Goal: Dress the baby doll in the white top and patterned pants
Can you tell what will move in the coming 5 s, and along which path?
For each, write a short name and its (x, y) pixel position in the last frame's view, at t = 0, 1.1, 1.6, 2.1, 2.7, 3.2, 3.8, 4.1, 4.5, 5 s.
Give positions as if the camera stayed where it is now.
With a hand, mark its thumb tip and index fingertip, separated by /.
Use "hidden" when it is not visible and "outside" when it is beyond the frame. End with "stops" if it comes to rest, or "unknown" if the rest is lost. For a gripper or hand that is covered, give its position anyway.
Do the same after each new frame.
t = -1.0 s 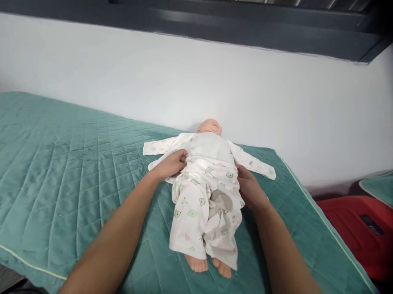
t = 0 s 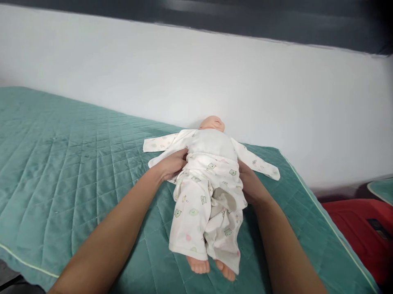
left hand: (195, 167)/(201, 156) (197, 162)/(199, 158) (199, 165)/(201, 159) (195, 166)/(199, 165) (182, 160)/(186, 160) (193, 155)/(197, 156) (206, 162)/(197, 163) (204, 146)/(196, 150) (204, 146)/(199, 149) (209, 162)/(203, 160)
right hand: (224, 171)/(221, 157) (224, 174)/(222, 160) (227, 170)/(222, 163) (224, 172)/(221, 166) (229, 171)/(224, 170) (228, 170)/(226, 167) (230, 169)/(226, 166) (233, 169)/(229, 163) (236, 157)/(235, 156) (223, 172)/(228, 168)

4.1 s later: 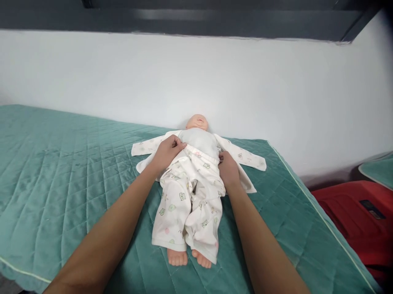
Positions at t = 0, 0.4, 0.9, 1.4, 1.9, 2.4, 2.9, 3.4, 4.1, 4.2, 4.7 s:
left hand: (186, 143)/(180, 148) (186, 143)/(182, 146) (191, 158)/(187, 156) (188, 143)/(184, 146) (184, 145)/(181, 148) (181, 143)/(177, 148) (177, 151)/(178, 152) (176, 153)/(177, 154) (174, 152)/(176, 151) (175, 152)/(177, 152) (178, 150)/(177, 151)
right hand: (219, 163)/(215, 158) (217, 151)/(217, 150) (205, 166)/(210, 162) (208, 150)/(213, 156) (210, 148)/(213, 152) (218, 145)/(220, 150) (215, 154)/(216, 157) (214, 159)/(216, 161) (215, 159)/(216, 157) (215, 159)/(216, 156) (216, 158)/(217, 153)

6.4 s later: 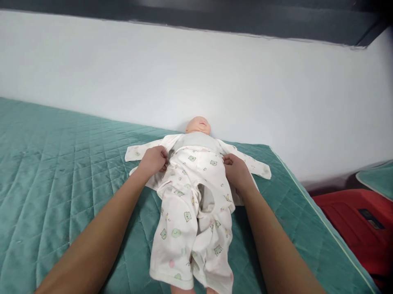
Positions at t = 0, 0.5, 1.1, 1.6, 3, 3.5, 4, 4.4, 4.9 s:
left hand: (164, 163)/(169, 159) (172, 164)/(176, 162) (180, 155)/(179, 159) (176, 149)/(172, 152) (172, 153)/(174, 154) (179, 159)/(182, 156) (182, 154)/(185, 152) (181, 157)/(184, 156) (181, 161)/(184, 158)
right hand: (221, 166)/(221, 163) (221, 167)/(222, 165) (220, 167)/(220, 165) (219, 170)/(217, 165) (216, 167)/(215, 161) (212, 167)/(209, 160) (214, 164)/(210, 155) (214, 166)/(209, 160) (213, 166)/(209, 161)

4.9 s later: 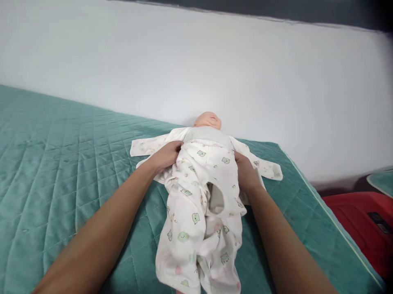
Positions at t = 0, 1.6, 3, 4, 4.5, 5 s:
patterned white baby pants: (203, 209) (203, 209) (203, 212) (201, 203) (202, 202) (200, 200)
left hand: (189, 156)/(191, 153) (188, 153)/(190, 151) (197, 147)/(192, 149) (201, 133)/(196, 137) (194, 135)/(191, 138) (193, 128)/(189, 130)
right hand: (222, 162)/(217, 157) (223, 162)/(217, 155) (222, 155)/(224, 155) (218, 137)/(223, 146) (221, 141)/(227, 151) (221, 136)/(229, 145)

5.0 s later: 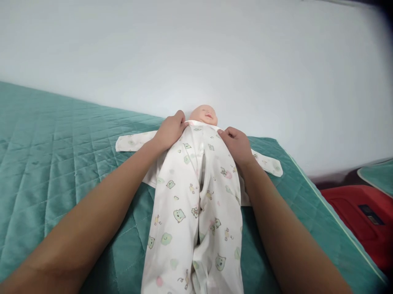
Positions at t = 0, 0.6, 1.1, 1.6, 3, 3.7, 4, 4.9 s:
patterned white baby pants: (197, 203) (200, 196) (199, 198) (196, 195) outside outside (212, 276) hidden
left hand: (188, 122)/(184, 125) (190, 125)/(187, 124) (192, 132)/(199, 124) (175, 147)/(182, 134) outside outside outside outside
right hand: (220, 131)/(229, 141) (219, 127)/(229, 136) (221, 135)/(215, 130) unknown

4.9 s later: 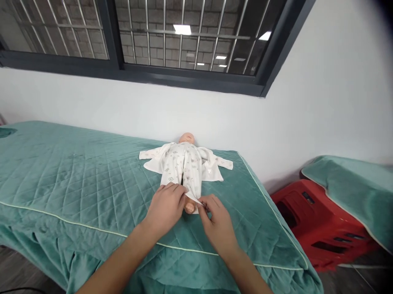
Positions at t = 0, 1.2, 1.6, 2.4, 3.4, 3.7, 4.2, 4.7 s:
patterned white baby pants: (182, 173) (183, 179) (184, 183) stops
left hand: (183, 193)/(186, 193) (173, 173)/(178, 169) (166, 176)/(170, 177) (150, 165)/(146, 165) (173, 154)/(173, 160) (176, 145)/(178, 149) (185, 141)/(186, 140) (184, 142)/(185, 143)
right hand: (200, 202)/(196, 206) (200, 179)/(194, 179) (203, 185)/(196, 186) unknown

